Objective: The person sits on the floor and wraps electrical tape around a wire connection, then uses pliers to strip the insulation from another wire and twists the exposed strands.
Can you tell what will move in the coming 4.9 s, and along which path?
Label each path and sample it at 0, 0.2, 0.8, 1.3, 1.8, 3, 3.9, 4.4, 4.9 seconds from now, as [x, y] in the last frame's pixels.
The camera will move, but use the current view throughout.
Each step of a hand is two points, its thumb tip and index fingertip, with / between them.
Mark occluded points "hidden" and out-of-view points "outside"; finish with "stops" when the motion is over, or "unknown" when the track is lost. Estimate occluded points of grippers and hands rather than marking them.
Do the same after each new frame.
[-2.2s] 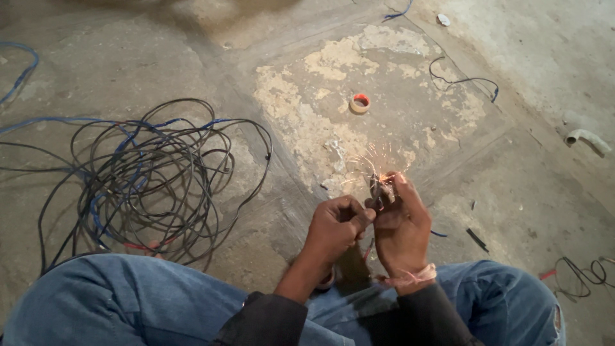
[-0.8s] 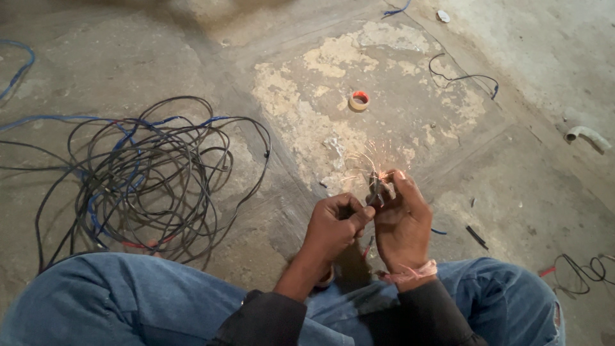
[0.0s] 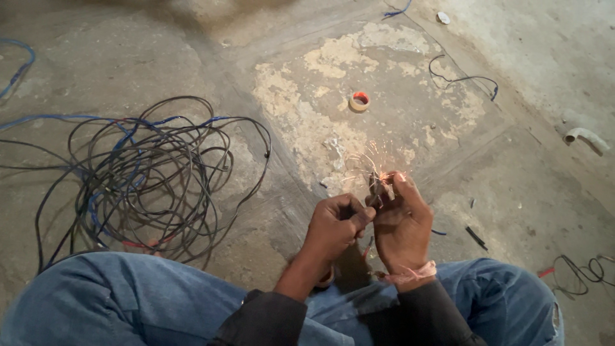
black cable with frayed copper end: [372, 191] [372, 191] [373, 191] [373, 191] [373, 190] [370, 187] [350, 189] [360, 181] [351, 185]
left hand: [373, 212]/[366, 221] [373, 211]/[364, 222] [375, 212]/[367, 221] [374, 211]/[367, 221] [374, 211]/[365, 220] [344, 198]/[337, 176] [316, 164]/[313, 151] [315, 177]/[311, 164] [317, 157]/[319, 142]
right hand: [403, 180]/[393, 178] [402, 183]/[395, 181] [402, 178]/[388, 174] [399, 180]/[395, 183] [405, 180]/[398, 174] [364, 191]/[354, 188] [353, 195]/[341, 199] [360, 192]/[350, 194] [357, 194]/[346, 198]

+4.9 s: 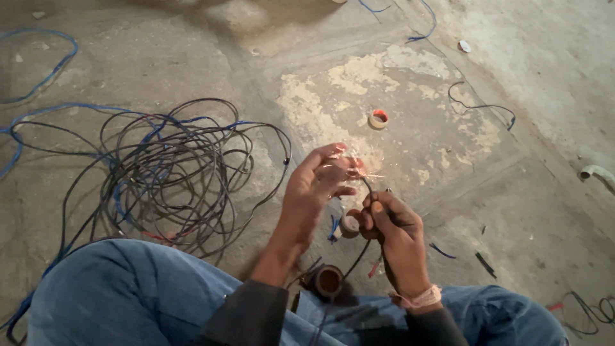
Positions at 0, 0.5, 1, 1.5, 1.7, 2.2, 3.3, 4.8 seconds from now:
black cable with frayed copper end: [371, 193] [371, 192] [364, 193] [369, 194] [365, 194] [366, 195] [362, 196] [358, 195]
left hand: [342, 163]/[344, 149] [361, 185]/[352, 161] [353, 179]/[340, 156] [351, 180]/[333, 153] [351, 177]/[331, 149] [348, 180]/[332, 153] [351, 181]/[335, 154] [347, 173]/[328, 153]
right hand: [375, 203]/[364, 205] [376, 203]/[363, 204] [370, 206]/[358, 208] [374, 207]/[366, 205] [369, 208]/[359, 206] [369, 206]/[359, 205] [363, 208]/[355, 212] [360, 209]/[351, 211]

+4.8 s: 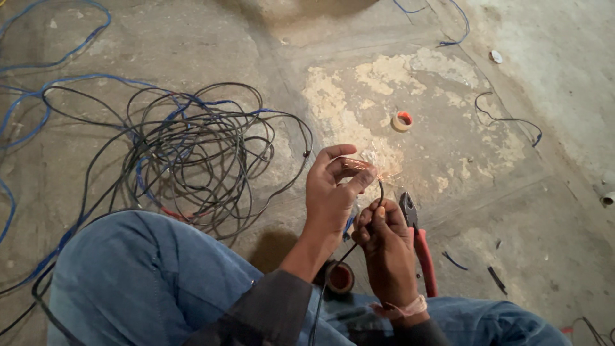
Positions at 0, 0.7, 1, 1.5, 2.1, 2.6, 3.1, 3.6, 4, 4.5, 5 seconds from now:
left hand: [374, 171]/[355, 150] [370, 174]/[358, 150] [373, 173]/[358, 148] [369, 172]/[360, 150] [372, 172]/[357, 149] [369, 172]/[354, 150] [373, 172]/[357, 152] [373, 174]/[359, 154] [372, 173]/[360, 153] [377, 174]/[361, 151] [370, 168]/[366, 159]

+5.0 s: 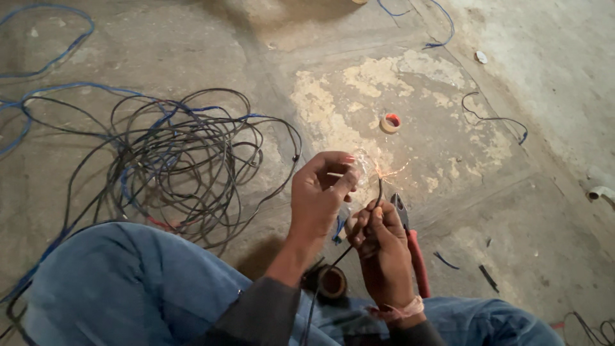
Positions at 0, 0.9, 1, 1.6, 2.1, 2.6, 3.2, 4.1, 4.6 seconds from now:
left hand: [357, 171]/[352, 163] [363, 178]/[346, 149] [362, 178]/[346, 151] [364, 181]/[347, 155] [355, 168]/[342, 148] [352, 169]/[339, 150] [356, 175]/[341, 152] stops

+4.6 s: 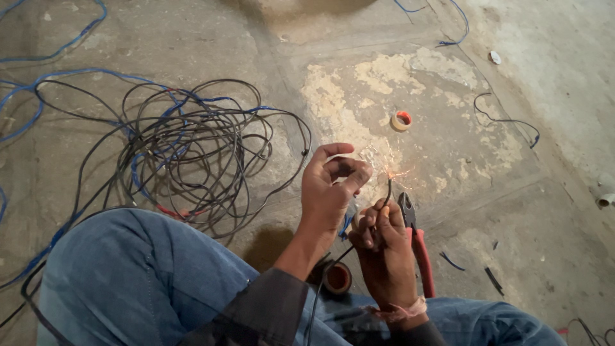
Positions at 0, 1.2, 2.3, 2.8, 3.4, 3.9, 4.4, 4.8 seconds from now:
black cable with frayed copper end: [389, 193] [391, 194] [392, 192] [388, 194] [395, 192] [398, 193] [387, 188] [376, 183]
left hand: [368, 171]/[352, 150] [372, 181]/[364, 156] [367, 179]/[357, 158] [380, 186]/[364, 153] [371, 188]/[361, 160] [349, 157]/[337, 158] [391, 194]/[384, 190] [377, 181]/[375, 175]
right hand: [384, 209]/[380, 211] [389, 208]/[382, 213] [389, 206]/[380, 215] [385, 208]/[378, 211] [389, 208]/[386, 213] [395, 209]/[389, 212] [385, 209]/[376, 194] [370, 219]/[361, 207]

